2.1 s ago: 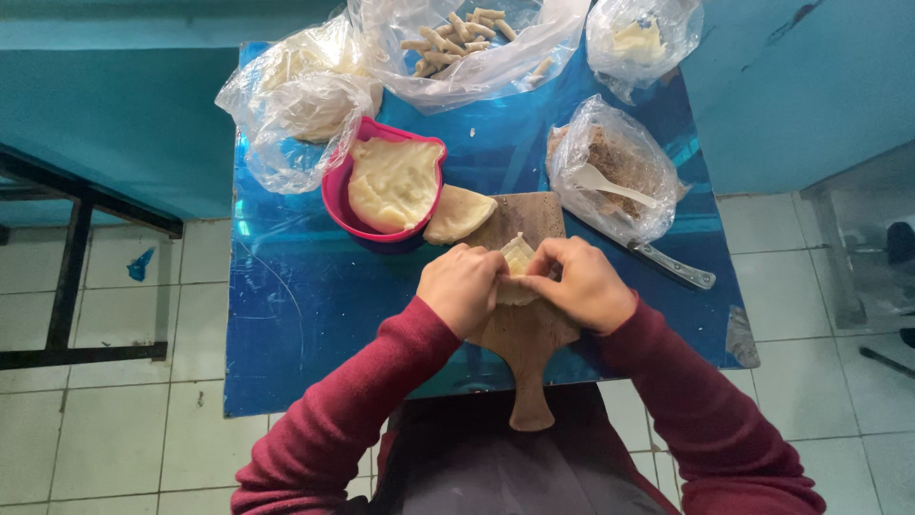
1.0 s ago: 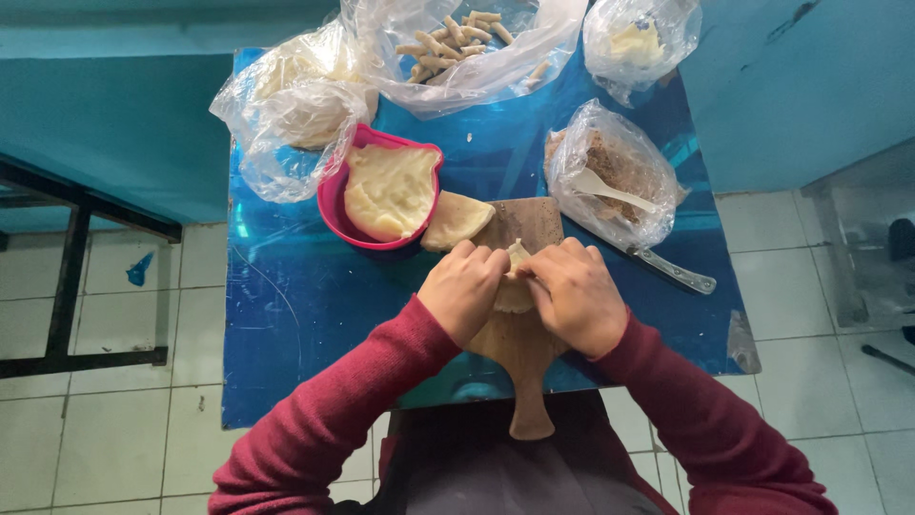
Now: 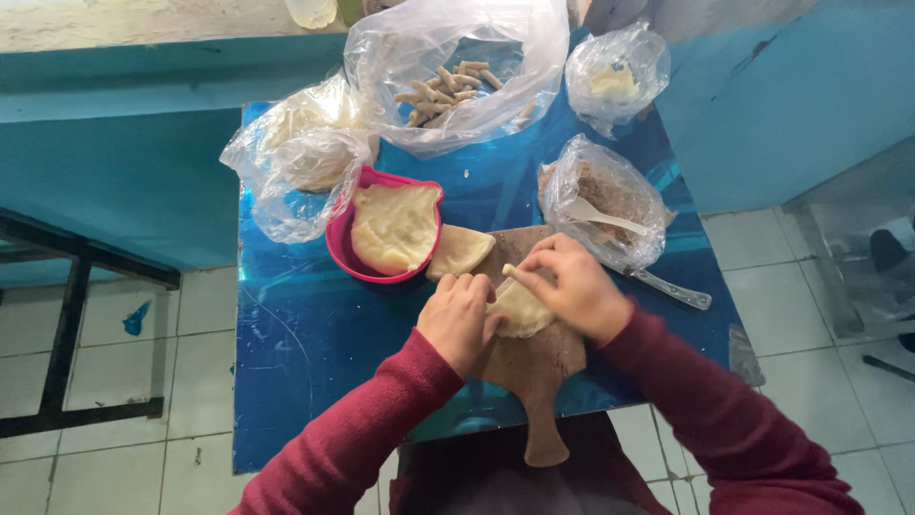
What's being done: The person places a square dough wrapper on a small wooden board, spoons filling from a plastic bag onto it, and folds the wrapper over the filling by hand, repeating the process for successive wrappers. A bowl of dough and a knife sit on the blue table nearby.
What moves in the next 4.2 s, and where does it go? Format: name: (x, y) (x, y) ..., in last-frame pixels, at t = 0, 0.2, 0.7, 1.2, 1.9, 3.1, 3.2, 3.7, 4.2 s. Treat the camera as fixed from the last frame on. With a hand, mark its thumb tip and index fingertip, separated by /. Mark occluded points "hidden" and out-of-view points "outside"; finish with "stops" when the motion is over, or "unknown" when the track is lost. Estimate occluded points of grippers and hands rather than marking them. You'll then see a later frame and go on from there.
white plastic spoon: (603, 219) (603, 219) (603, 219) (603, 220) (608, 206) (554, 306) (552, 313) (638, 232) (626, 230)
pale dough wrapper: (515, 273) (522, 255) hidden hidden hidden hidden hidden hidden hidden
left hand: (500, 320)/(488, 298) (501, 317)/(487, 298) (496, 315)/(488, 304) (495, 320)/(476, 312) (498, 317)/(492, 298) (495, 313)/(490, 294) (494, 314)/(490, 295) (502, 314)/(501, 296) (509, 321)/(512, 299)
right hand: (514, 276)/(519, 267) (526, 260)/(524, 256) (563, 158)/(567, 149) (619, 232)/(628, 228) (616, 211)/(617, 200) (596, 325)/(577, 307) (609, 336)/(574, 316) (645, 248)/(656, 245) (541, 326)/(549, 318)

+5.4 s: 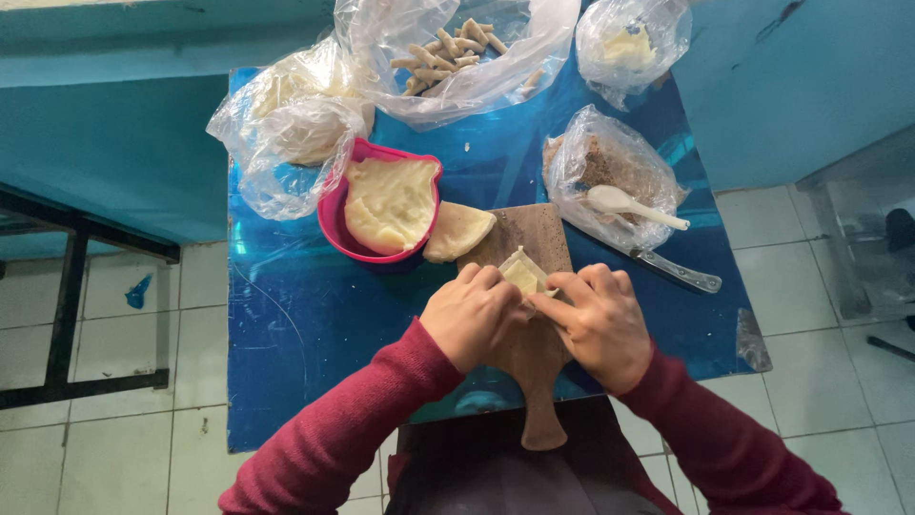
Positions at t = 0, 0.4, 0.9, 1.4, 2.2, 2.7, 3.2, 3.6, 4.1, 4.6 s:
pale dough wrapper: (522, 279) (522, 273) (520, 271) (520, 270) (521, 270) (519, 267) (519, 264) (516, 261) (517, 270) (511, 266)
left hand: (513, 323)/(510, 305) (510, 302)/(510, 293) (500, 296)/(507, 290) (507, 300)/(508, 290) (498, 287)/(503, 279) (496, 285)/(502, 278) (492, 285)/(498, 277) (493, 280)/(499, 270) (496, 297)/(497, 290) (483, 278)/(493, 265)
right hand: (545, 318)/(532, 297) (535, 299)/(540, 293) (535, 291)/(526, 282) (531, 297)/(525, 287) (535, 285)/(534, 276) (533, 283)/(528, 281) (532, 280)/(527, 278) (531, 275)/(527, 268) (534, 290)/(525, 282) (528, 281)/(522, 269)

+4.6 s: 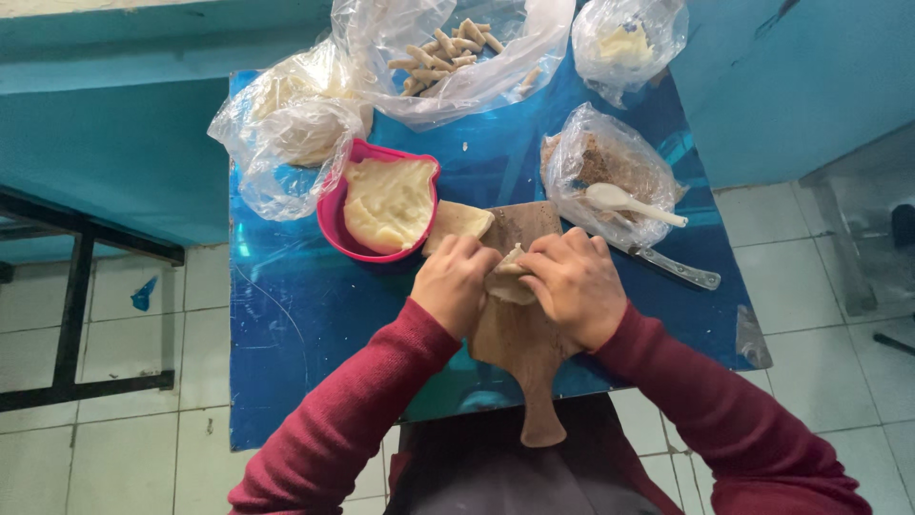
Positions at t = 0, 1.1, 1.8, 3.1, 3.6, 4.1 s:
white plastic spoon: (633, 206) (635, 208) (619, 189) (573, 278) (619, 186) (630, 223)
left hand: (483, 277)/(493, 263) (505, 282)/(501, 271) (499, 285)/(502, 255) (491, 292)/(484, 259) stops
right hand: (528, 279)/(522, 268) (648, 217)/(657, 206) (625, 196)/(624, 186) (598, 279)/(596, 270) (630, 192)/(626, 187) (658, 234)/(655, 224)

